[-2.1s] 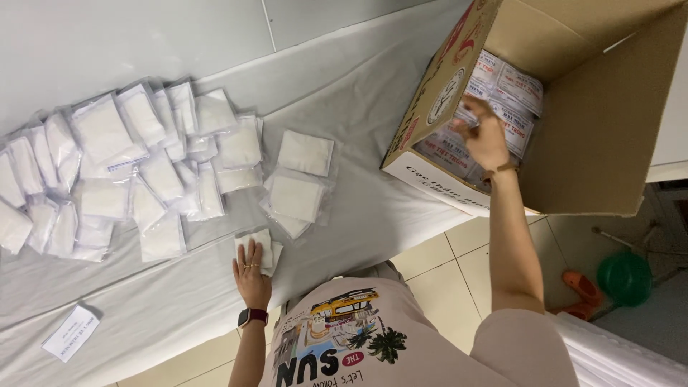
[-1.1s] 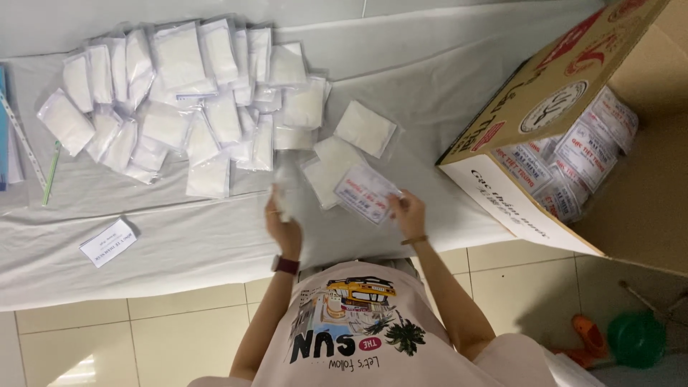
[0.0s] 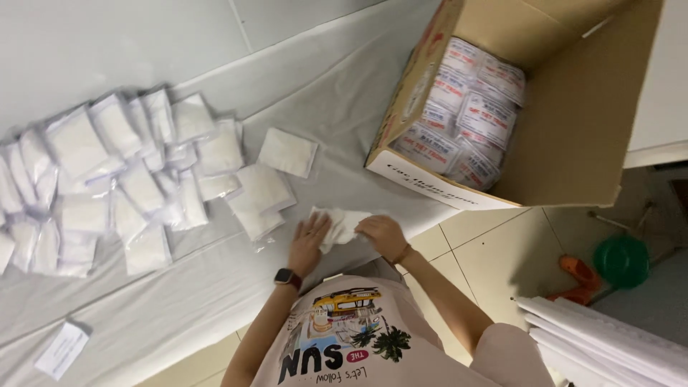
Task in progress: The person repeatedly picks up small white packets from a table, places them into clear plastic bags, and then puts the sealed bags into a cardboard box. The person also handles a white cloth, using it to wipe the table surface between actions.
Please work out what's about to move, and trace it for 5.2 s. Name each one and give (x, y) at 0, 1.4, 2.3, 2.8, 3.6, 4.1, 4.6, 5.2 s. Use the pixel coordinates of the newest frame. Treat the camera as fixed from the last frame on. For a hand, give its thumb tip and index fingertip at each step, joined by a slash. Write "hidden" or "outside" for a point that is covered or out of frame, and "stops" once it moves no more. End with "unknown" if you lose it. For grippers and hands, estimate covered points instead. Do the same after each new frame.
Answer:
white wiping cloth: (331, 227) (271, 230) (245, 243) (260, 228) (280, 208) (335, 214) (316, 214) (310, 218)
white gauze packet: (347, 226) (419, 141) hidden hidden hidden hidden hidden hidden
white gauze packet: (288, 152) (288, 152) (288, 152) (324, 200) (328, 202) (326, 205) (429, 223) hidden
left hand: (312, 242)/(330, 219) (268, 249)/(264, 224) (248, 261)/(237, 237) (264, 249)/(255, 225) (271, 229)/(282, 197) (326, 228)/(338, 205) (302, 230)/(317, 204) (295, 236)/(308, 208)
right hand: (358, 233)/(358, 232) (416, 145)/(420, 118) (299, 189)/(296, 153) (341, 187)/(334, 187) (346, 213)/(344, 212) (353, 213)/(362, 198) (456, 214)/(463, 200) (432, 156)/(431, 143)

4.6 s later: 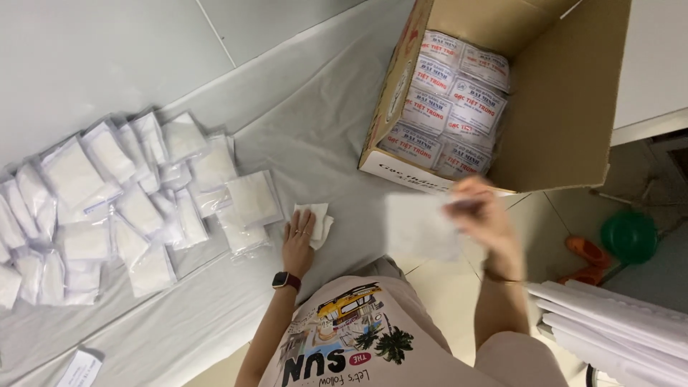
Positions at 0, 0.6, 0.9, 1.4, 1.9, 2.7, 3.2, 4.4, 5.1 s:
white wiping cloth: (314, 224) (308, 229) (260, 248) (236, 248) (319, 218) (303, 228) (243, 248) (271, 236) (308, 219)
white gauze packet: (254, 199) (254, 199) (254, 199) (258, 196) (324, 205) (449, 124) hidden hidden hidden
white gauze packet: (243, 231) (243, 231) (243, 231) (243, 231) (243, 231) (243, 231) (243, 231) (289, 200) (313, 234)
left hand: (301, 240)/(314, 213) (295, 247)/(304, 218) (258, 270)/(252, 238) (244, 270)/(225, 240) (312, 232)/(324, 210) (298, 245)/(305, 218) (247, 274)/(235, 243) (262, 254)/(275, 230) (295, 230)/(306, 207)
right hand: (449, 214)/(455, 199) (418, 159)/(416, 146) (297, 216)/(293, 201) (280, 206)/(270, 196) (340, 218)/(342, 215) (465, 109)/(463, 97) (294, 211)/(289, 194) (315, 198)/(316, 195) (331, 237)/(326, 235)

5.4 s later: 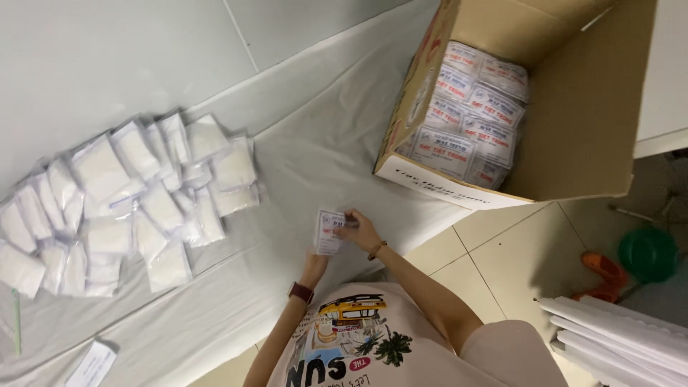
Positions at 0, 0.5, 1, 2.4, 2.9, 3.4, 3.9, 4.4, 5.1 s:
white wiping cloth: (304, 233) (273, 236) (268, 247) (296, 237) (329, 226) (317, 218) (318, 221) (308, 234) (149, 282)
white gauze packet: (330, 231) (475, 179) hidden hidden hidden hidden hidden hidden hidden
white gauze packet: (233, 164) (233, 164) (233, 164) (307, 212) (311, 218) (379, 231) (490, 66) hidden hidden
white gauze packet: (101, 171) (101, 171) (101, 171) (101, 171) (101, 171) (101, 171) (101, 171) (101, 171) (111, 183)
left hand: (324, 245)/(329, 242) (271, 248)/(276, 245) (266, 260)/(269, 256) (288, 253)/(299, 231) (311, 240)/(322, 216) (304, 233)/(320, 211) (304, 238)/(318, 211) (299, 251)/(302, 230) (160, 303)/(130, 290)
right hand: (336, 229)/(343, 213) (509, 183)/(509, 172) (381, 184)/(378, 178) (325, 206)/(326, 208) (338, 243)/(336, 242) (398, 220)/(380, 218) (480, 49)/(473, 45) (401, 141)/(401, 133) (163, 210)/(129, 189)

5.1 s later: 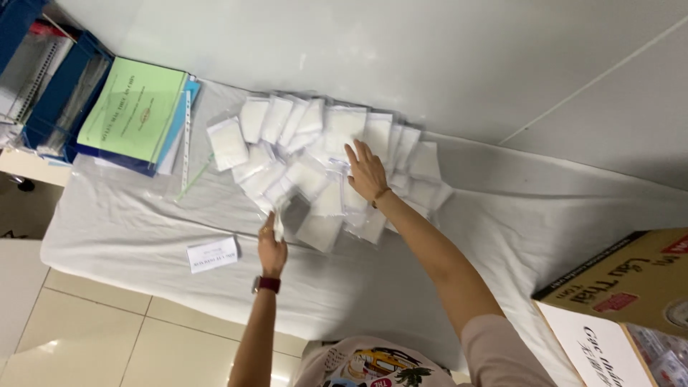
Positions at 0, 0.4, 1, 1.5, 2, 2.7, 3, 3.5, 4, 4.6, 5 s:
white wiping cloth: (286, 215) (275, 234) (366, 245) (452, 290) (459, 282) (454, 293) (442, 273) (416, 267) (350, 234) (389, 240) (437, 288)
white gauze packet: (345, 131) (360, 132) (440, 265) (453, 269) (479, 312) (505, 346) (620, 386) outside hidden hidden hidden
white gauze packet: hidden hidden (433, 247) (431, 253) (431, 253) (431, 253) (431, 253) (431, 253) (409, 249) (415, 269) (422, 272)
left hand: (278, 237)/(272, 211) (273, 252)/(271, 229) (356, 262)/(363, 236) (439, 293)/(464, 285) (435, 287)/(464, 275) (442, 305)/(453, 311) (436, 278)/(437, 273) (409, 269)/(408, 263) (348, 247)/(350, 236) (364, 249)/(391, 232) (422, 297)/(447, 285)
right hand: (350, 177)/(347, 145) (361, 151)/(349, 139) (439, 277)/(440, 273) (452, 290)/(449, 291) (469, 319)/(471, 314) (469, 326)/(490, 317) (557, 374)/(565, 352) outside (400, 273)/(408, 246) (407, 291)/(403, 281) (441, 283)/(440, 282)

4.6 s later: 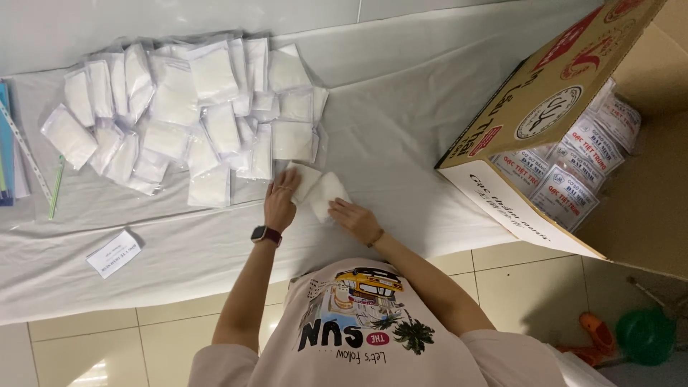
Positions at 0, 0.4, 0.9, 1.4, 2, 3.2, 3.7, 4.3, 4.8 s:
white wiping cloth: (302, 181) (363, 204) (318, 208) (319, 206) (269, 214) (292, 174) (338, 205) (338, 203) (313, 204)
white gauze packet: (328, 198) (344, 196) (447, 219) (618, 90) hidden hidden hidden hidden hidden
white gauze packet: (294, 141) (294, 141) (294, 141) (294, 141) (282, 145) (340, 181) (389, 213) (613, 99) hidden
left hand: (283, 201)/(300, 173) (354, 218)/(369, 198) (303, 225)/(322, 199) (300, 223)/(324, 197) (262, 233)/(262, 208) (295, 193)/(283, 168) (321, 215)/(338, 195) (320, 218)/(338, 193) (298, 221)/(306, 196)
right hand: (338, 220)/(330, 212) (371, 197)/(372, 196) (461, 220)/(460, 211) (574, 127)/(567, 101) (300, 159)/(287, 134) (363, 198)/(361, 197) (407, 215)/(406, 216) (639, 85)/(621, 82) (405, 128)/(400, 119)

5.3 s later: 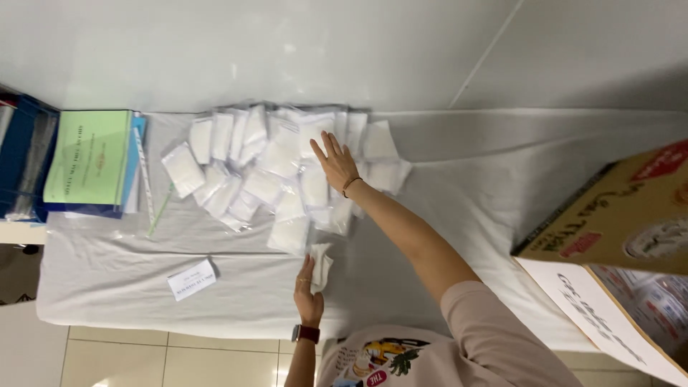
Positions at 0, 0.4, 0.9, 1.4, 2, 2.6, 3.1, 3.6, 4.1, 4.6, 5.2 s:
white wiping cloth: (319, 267) (304, 255) (428, 247) (364, 250) (395, 278) (391, 275) (386, 275) (380, 273) (381, 275) (359, 258) (386, 243)
white gauze packet: hidden hidden (396, 238) (411, 240) (414, 300) outside outside outside outside stops
white gauze packet: (316, 135) (350, 177) (415, 226) (429, 228) (420, 232) (420, 232) (420, 232) (420, 232) (420, 232) (420, 232) (404, 226)
left hand: (311, 292)/(313, 258) (306, 280)/(300, 252) (408, 257)/(428, 238) (350, 269)/(357, 238) (390, 309)/(407, 284) (368, 283)/(391, 263) (364, 286)/(385, 262) (360, 286)/(379, 261) (362, 288)/(380, 263) (357, 268)/(359, 264) (366, 255)/(386, 235)
right hand: (331, 164)/(313, 140) (374, 183)/(368, 176) (431, 245)/(428, 247) (407, 248)/(440, 217) (413, 293)/(412, 291) outside (671, 225)/outside (671, 236)/outside (663, 193)/outside (559, 293)/(555, 287) (417, 250)/(417, 224)

